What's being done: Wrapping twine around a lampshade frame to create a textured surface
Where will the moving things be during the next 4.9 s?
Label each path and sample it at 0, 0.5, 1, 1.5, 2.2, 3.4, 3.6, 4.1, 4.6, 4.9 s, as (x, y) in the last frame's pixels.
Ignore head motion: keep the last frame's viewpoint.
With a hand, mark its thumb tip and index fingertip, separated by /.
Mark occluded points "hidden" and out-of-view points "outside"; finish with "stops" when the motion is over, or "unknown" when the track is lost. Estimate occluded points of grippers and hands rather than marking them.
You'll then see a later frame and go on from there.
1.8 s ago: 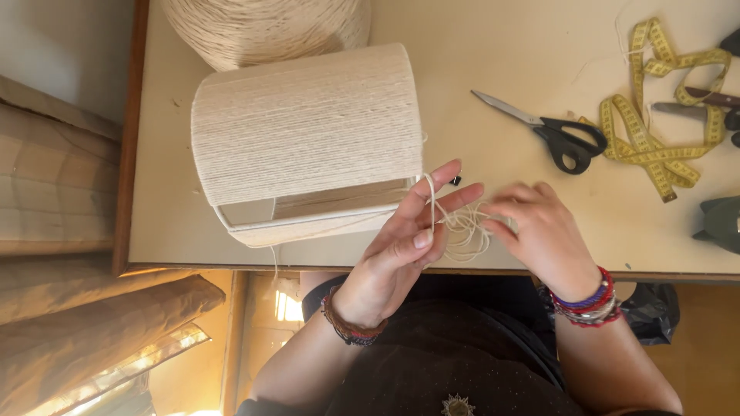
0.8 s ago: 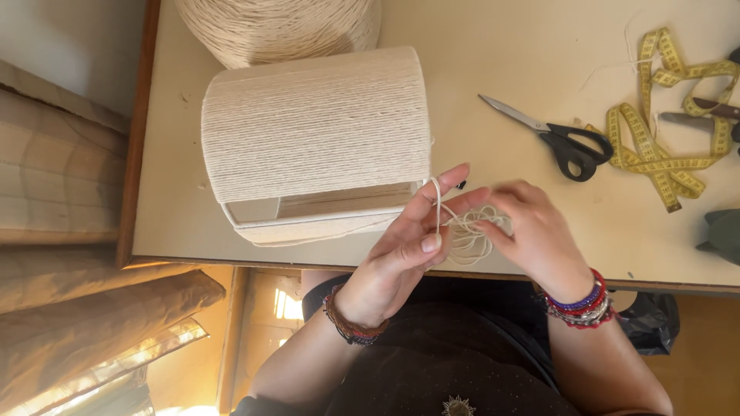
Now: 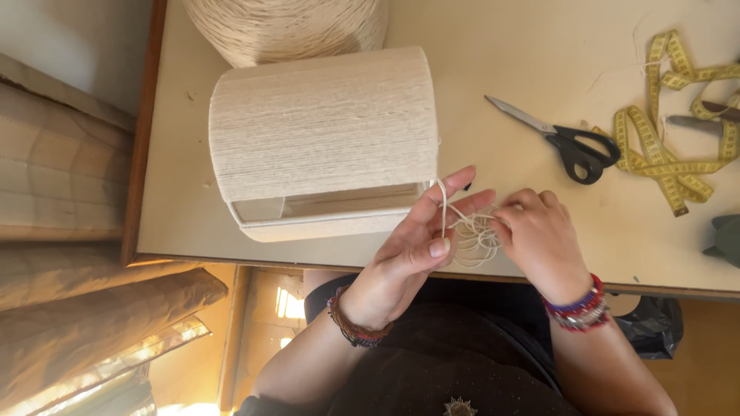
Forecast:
twine-wrapped lampshade frame: (325, 144) (325, 144) (325, 144) (325, 144) (323, 150) (355, 131) (357, 129) (347, 126) (353, 126) (356, 122)
loose length of cream twine: (472, 233) (475, 235) (483, 233) (459, 237) (427, 230) (322, 256) (321, 253) (338, 248) (315, 233) (317, 239)
left hand: (448, 246)/(470, 173) (453, 250)/(474, 175) (472, 269)/(479, 196) (478, 281)/(483, 209) (439, 269)/(459, 211) (242, 206)/(238, 207) (238, 195)/(241, 196) (302, 154)/(315, 142) (293, 155)/(309, 143) (284, 165)/(303, 150)
right hand: (494, 223)/(497, 221) (476, 222)/(484, 202) (539, 216)/(534, 212) (476, 217)/(461, 196) (439, 216)/(425, 211) (456, 173)/(449, 178) (457, 171)/(451, 174) (450, 172)/(426, 162) (456, 168)/(463, 184) (460, 147)/(463, 167)

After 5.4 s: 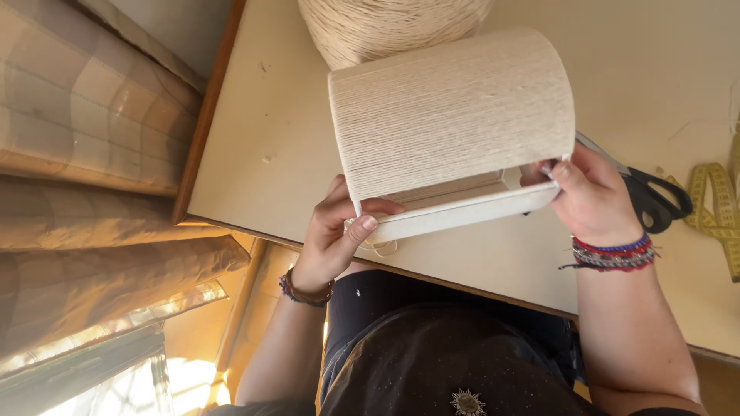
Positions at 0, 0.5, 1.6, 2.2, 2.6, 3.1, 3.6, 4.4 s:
loose length of cream twine: (377, 245) (378, 243) (584, 183) (583, 226) (560, 248) (371, 205) (345, 227) (374, 236)
left hand: (373, 217)/(400, 211) (358, 199)/(391, 202) (517, 222)/(557, 213) (530, 216)/(559, 162) (529, 235)/(564, 174) (336, 208)/(339, 206) (341, 176)/(346, 183) (406, 157)/(397, 155)
right hand: (556, 165)/(549, 178) (551, 174)/(548, 182) (597, 183)/(585, 175) (637, 265)/(623, 265) (581, 226)/(583, 205) (551, 182)/(535, 178) (552, 180)/(540, 170) (544, 186)/(498, 193)

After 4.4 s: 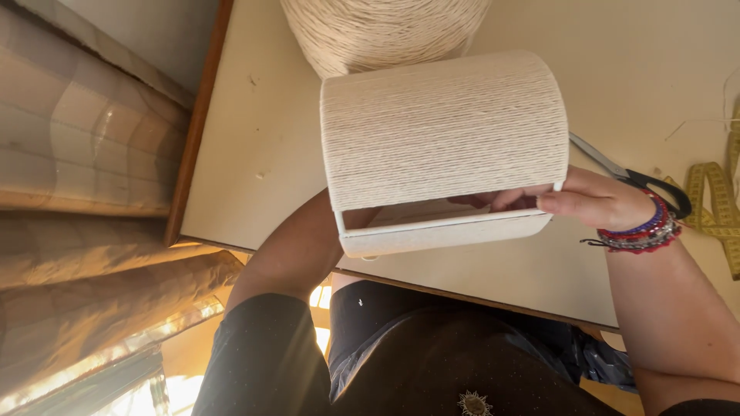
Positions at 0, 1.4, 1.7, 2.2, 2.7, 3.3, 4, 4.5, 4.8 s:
twine-wrapped lampshade frame: (444, 153) (450, 159) (449, 163) (453, 169) (445, 166) (431, 167) stops
loose length of cream twine: (370, 258) (543, 191) (566, 185) (591, 199) (601, 252) (576, 268) (573, 245) (569, 259) (592, 288)
left hand: (399, 174)/(390, 172) (361, 236)/(379, 238) (359, 232)/(375, 231) (531, 283)/(568, 260) (542, 239)/(575, 186) (523, 276)/(553, 200) (530, 283)/(550, 204) (543, 279)/(556, 203) (547, 286)/(556, 206)
right hand: (541, 203)/(495, 209) (590, 176)/(572, 173) (586, 180)/(572, 194) (618, 198)/(600, 191) (662, 275)/(646, 276) (584, 284)/(585, 262) (624, 206)/(613, 188) (612, 290)/(609, 298) (565, 229)/(568, 211)

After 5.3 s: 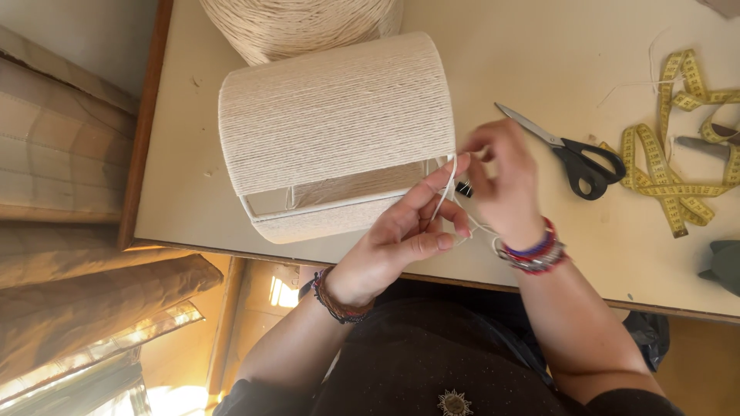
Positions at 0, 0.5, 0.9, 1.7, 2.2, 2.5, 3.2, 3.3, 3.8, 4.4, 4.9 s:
twine-wrapped lampshade frame: (336, 136) (346, 140) (371, 136) (369, 129) (356, 127) (354, 132) (348, 133) (351, 133) (349, 134) (352, 143) (352, 143)
loose length of cream twine: (472, 220) (421, 188) (317, 200) (326, 236) (312, 208) (305, 192) (238, 225) (242, 214) (458, 152) (479, 167) (492, 193)
left hand: (449, 239)/(459, 165) (390, 246)/(415, 193) (236, 217)/(239, 214) (297, 151)/(304, 165) (296, 156)/(306, 164) (283, 171)/(296, 175) (225, 206)/(206, 241) (224, 211)/(206, 239) (263, 204)/(273, 213) (427, 208)/(465, 182) (444, 200)/(484, 178)
right hand: (476, 157)/(467, 153) (446, 178)/(447, 177) (457, 174)/(459, 167) (458, 160)/(430, 165) (454, 158)/(425, 173) (455, 165)/(445, 137) (448, 168)/(461, 137) (451, 165)/(466, 133) (455, 165)/(480, 137) (498, 176)/(505, 164) (515, 227)/(523, 239)

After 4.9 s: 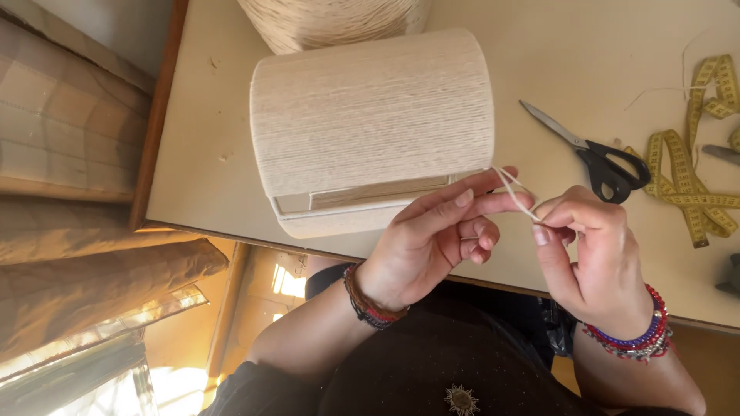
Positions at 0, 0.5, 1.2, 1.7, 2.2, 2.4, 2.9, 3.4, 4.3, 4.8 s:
twine-wrapped lampshade frame: (372, 133) (372, 133) (404, 134) (405, 142) (392, 134) (390, 137) (386, 134) stops
loose length of cream twine: (517, 192) (532, 182) (541, 206) (530, 203) (507, 211) (488, 210) (490, 204) (529, 207) (499, 212) (513, 225)
left hand: (470, 196)/(511, 176) (485, 233)/(507, 246) (518, 240)/(539, 170) (517, 246)/(522, 225) (500, 257)/(496, 224) (496, 261)/(491, 230) (495, 259)/(487, 224) (485, 256)/(476, 219) (487, 261)/(481, 230) (485, 256)/(469, 238)
right hand: (538, 228)/(545, 240) (575, 192)/(601, 175) (564, 247)/(578, 233) (579, 193)/(615, 130) (543, 207)/(537, 193) (485, 190)/(484, 178) (470, 199)/(477, 181) (628, 219)/(576, 250) (484, 218)/(489, 212) (559, 218)/(557, 233)

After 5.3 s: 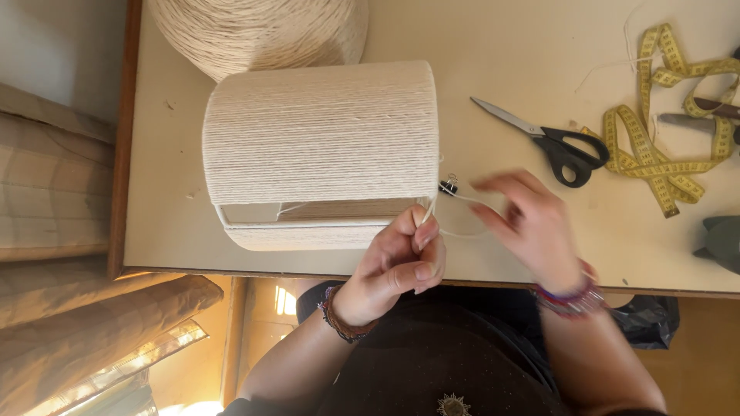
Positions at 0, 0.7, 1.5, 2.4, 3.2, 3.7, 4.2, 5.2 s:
twine-wrapped lampshade frame: (321, 155) (336, 160) (349, 160) (350, 158) (359, 159) (381, 155) (403, 140) (393, 151)
loose length of cream twine: (453, 213) (473, 229) (486, 210) (486, 247) (457, 244) (355, 247) (296, 238) (453, 201)
left hand: (435, 267)/(418, 249) (442, 280)/(430, 253) (451, 282)/(433, 261) (452, 280)/(438, 255) (415, 252)/(426, 287) (200, 229)/(212, 251) (245, 198)/(238, 200) (319, 175)/(331, 172)
right hand: (474, 207)/(474, 191) (530, 199)/(530, 226) (617, 161)/(587, 175) (555, 210)/(542, 230) (453, 229)/(442, 221) (463, 210)/(456, 208) (487, 193)/(481, 189) (484, 205)/(492, 212)

